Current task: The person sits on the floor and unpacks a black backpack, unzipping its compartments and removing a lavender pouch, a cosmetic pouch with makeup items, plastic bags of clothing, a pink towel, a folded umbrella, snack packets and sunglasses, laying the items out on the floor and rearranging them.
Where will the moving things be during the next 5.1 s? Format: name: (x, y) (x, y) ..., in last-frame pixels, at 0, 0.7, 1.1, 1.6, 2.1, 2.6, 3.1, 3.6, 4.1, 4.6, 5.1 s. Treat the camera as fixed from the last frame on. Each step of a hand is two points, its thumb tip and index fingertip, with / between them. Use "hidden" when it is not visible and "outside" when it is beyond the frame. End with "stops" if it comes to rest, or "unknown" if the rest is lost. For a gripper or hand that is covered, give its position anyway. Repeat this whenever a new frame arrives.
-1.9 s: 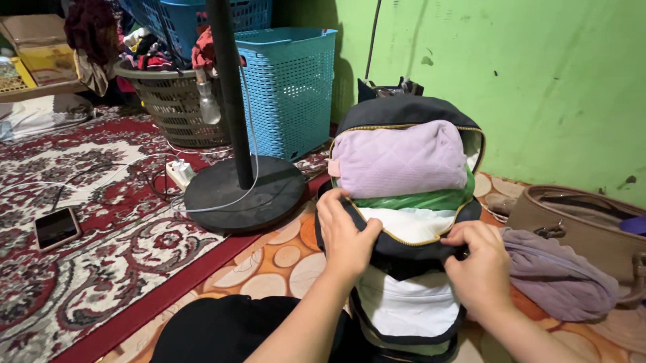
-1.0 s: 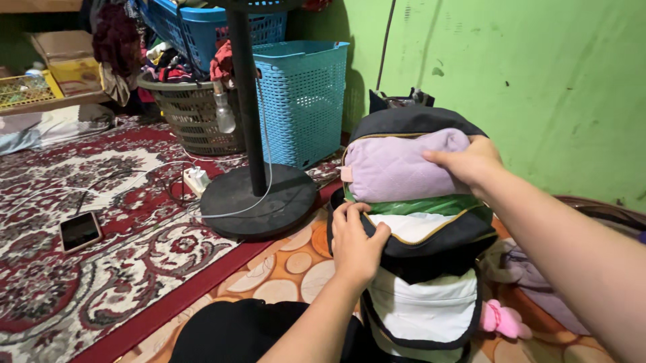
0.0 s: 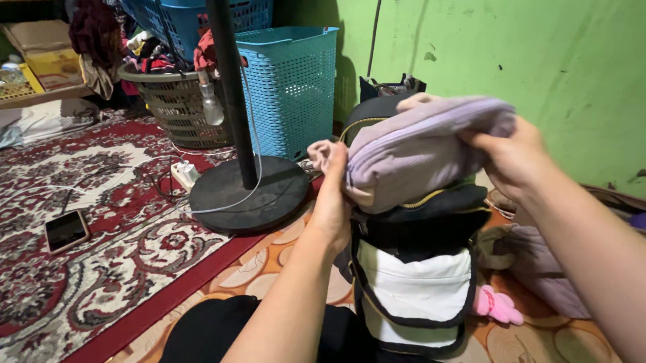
lavender cosmetic pouch: (422, 153) (422, 154) (416, 162) (413, 164) (410, 166) (420, 172) (408, 177) (416, 179) (417, 177) (419, 181) (423, 193)
flat black case: hidden hidden hidden hidden hidden (415, 181) (415, 181) (409, 170) (378, 171) (384, 184) (400, 197)
crumpled white tissue: hidden hidden hidden hidden hidden (424, 162) (424, 162) (424, 162) (424, 162) (424, 162) (399, 163)
left hand: (340, 151)/(365, 154) (361, 177)/(382, 176) (364, 180)/(376, 176) (356, 173)/(372, 170) (414, 130)/(396, 122) (389, 115)/(396, 121) (337, 123)/(343, 128) (405, 167)/(344, 140) (367, 150)/(336, 148) (375, 149)/(342, 145) (383, 156)/(360, 139)
right hand: (466, 140)/(468, 115) (370, 208)/(371, 183) (382, 179)/(389, 171) (474, 130)/(481, 137) (465, 101)/(467, 103) (468, 129)/(481, 130) (510, 206)/(472, 184) (487, 184)/(470, 145) (492, 183)/(473, 146) (483, 175)/(482, 139) (404, 203)/(403, 159)

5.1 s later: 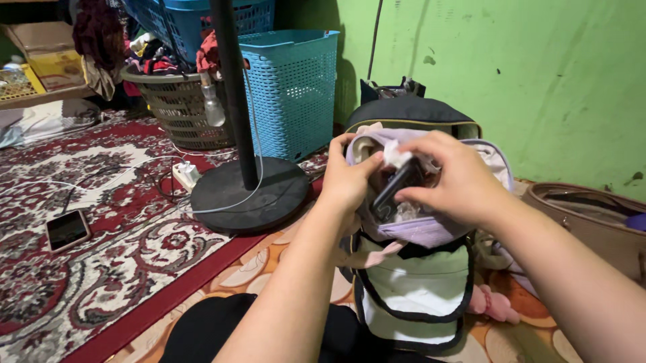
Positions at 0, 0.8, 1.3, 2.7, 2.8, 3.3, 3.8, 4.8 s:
lavender cosmetic pouch: (419, 190) (424, 188) (395, 187) (229, 255) (231, 255) (192, 259) stops
flat black case: (396, 188) (489, 151) (458, 157) (283, 221) (285, 222) (266, 205) (219, 227) (202, 293)
crumpled white tissue: (395, 154) (453, 163) (418, 151) (254, 237) (255, 238) (235, 229) (201, 259) (128, 325)
pink cosmetic tube: (254, 264) (254, 264) (254, 264) (254, 264) (254, 264) (254, 264) (254, 264) (270, 260)
left hand: (381, 154)/(359, 138) (356, 131)/(357, 148) (350, 141)/(370, 148) (237, 243)/(250, 248) (236, 241)/(251, 250) (232, 225)/(211, 219) (248, 220)/(250, 219) (206, 260)/(196, 270)
right hand: (401, 199)/(400, 157) (492, 155)/(517, 145) (462, 151)/(468, 144) (300, 217)/(302, 211) (299, 218)/(303, 212) (290, 197)/(286, 200) (255, 231)/(254, 225) (274, 274)/(280, 262)

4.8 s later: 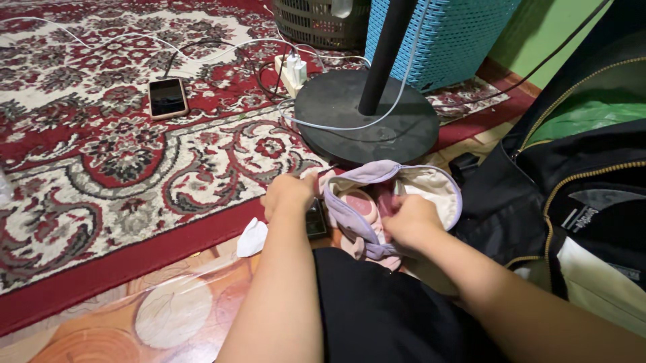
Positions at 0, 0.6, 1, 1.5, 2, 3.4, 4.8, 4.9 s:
pink cosmetic tube: (386, 202) (349, 198) (285, 193) hidden hidden (260, 237) stops
round cream compact: (358, 206) (358, 206) (358, 206) (351, 212) (386, 199) (303, 246) stops
pink lip gloss: hidden hidden hidden hidden hidden (385, 208) (282, 182) (282, 185)
left hand: (315, 177)/(298, 183) (308, 150)/(319, 176) (297, 186)/(279, 170) (345, 186)/(325, 174) (326, 183)/(322, 184) (334, 181)/(331, 186) (340, 196)/(349, 198) (341, 200)/(351, 203)
right hand: (384, 219)/(392, 206) (370, 212)/(359, 200) (376, 219)/(374, 208) (343, 220)/(345, 194) (386, 206)/(399, 197) (389, 224)/(392, 202) (279, 183)/(283, 184) (277, 178)/(280, 185)

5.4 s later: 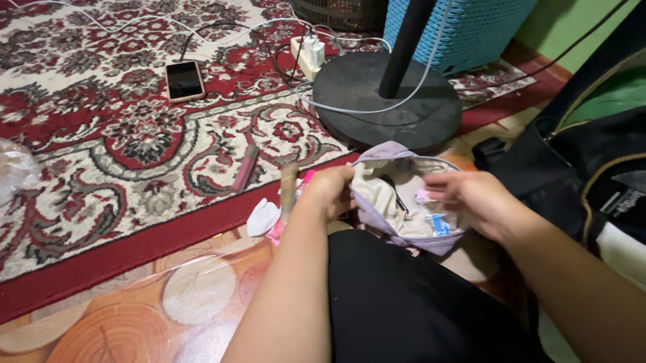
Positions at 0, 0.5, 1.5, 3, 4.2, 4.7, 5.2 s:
black backpack with gold zippers: (596, 176) (596, 176) (596, 176) (596, 176) outside outside outside
lavender cosmetic pouch: (406, 198) (417, 200) (418, 179) stops
small sachet packets: (434, 214) (442, 206) (418, 181) (358, 191) stops
small black makeup brush: (397, 197) (391, 180) (380, 149) (261, 248) hidden hidden hidden
knotted green plastic bag: (611, 101) (611, 101) (611, 101) (611, 101) (611, 101) (622, 129) (596, 139)
left hand: (354, 171)/(357, 169) (410, 171)/(401, 170) (374, 132)/(372, 132) (467, 115)/(455, 98) outside outside outside
right hand: (444, 192)/(427, 181) (459, 201)/(451, 185) (422, 189)/(410, 178) (607, 168)/(608, 145) outside outside outside

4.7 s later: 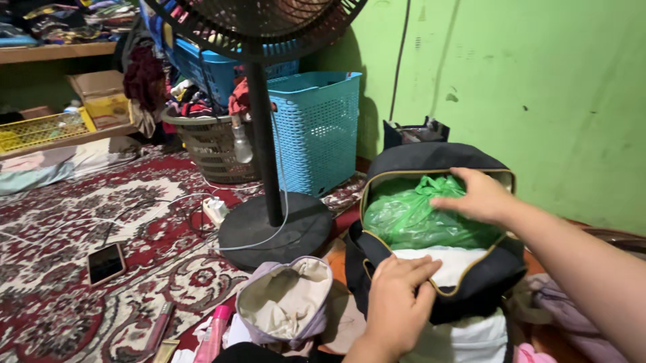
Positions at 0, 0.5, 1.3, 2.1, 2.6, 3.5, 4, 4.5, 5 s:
black backpack with gold zippers: (439, 267) (437, 275) (441, 301) (390, 245) stops
knotted green plastic bag: (424, 215) (411, 226) (459, 215) (473, 263) (485, 258) outside outside outside outside
left hand: (427, 284)/(437, 265) (426, 280)/(437, 264) (426, 278)/(424, 261) (418, 245)/(390, 228) (430, 227)/(403, 210) outside outside outside outside
right hand: (431, 203)/(449, 166) (444, 228)/(443, 202) (513, 176)/(507, 153) (556, 212)/(552, 198) (566, 247)/(558, 229) outside outside unknown

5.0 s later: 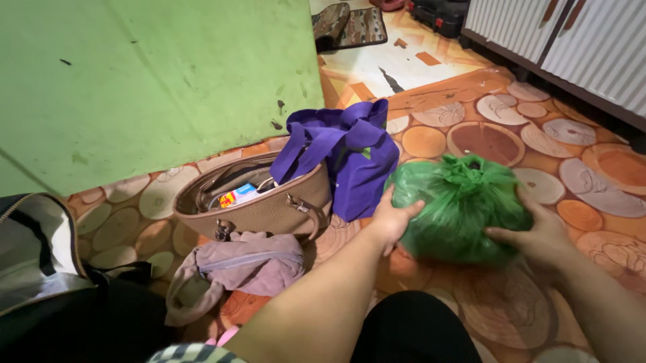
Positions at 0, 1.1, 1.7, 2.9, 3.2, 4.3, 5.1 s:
black backpack with gold zippers: (61, 302) (61, 302) (140, 310) (142, 309) (148, 292) (164, 303) (170, 314)
knotted green plastic bag: (459, 210) (360, 217) hidden hidden hidden hidden hidden
white plastic bag of clothing: (50, 285) (50, 285) (50, 285) (57, 326) (45, 322) (43, 354) (39, 342)
left hand: (425, 199)/(399, 180) (72, 243)/(64, 235) outside outside outside outside outside
right hand: (490, 232)/(514, 188) (219, 211)/(241, 157) outside outside outside outside outside

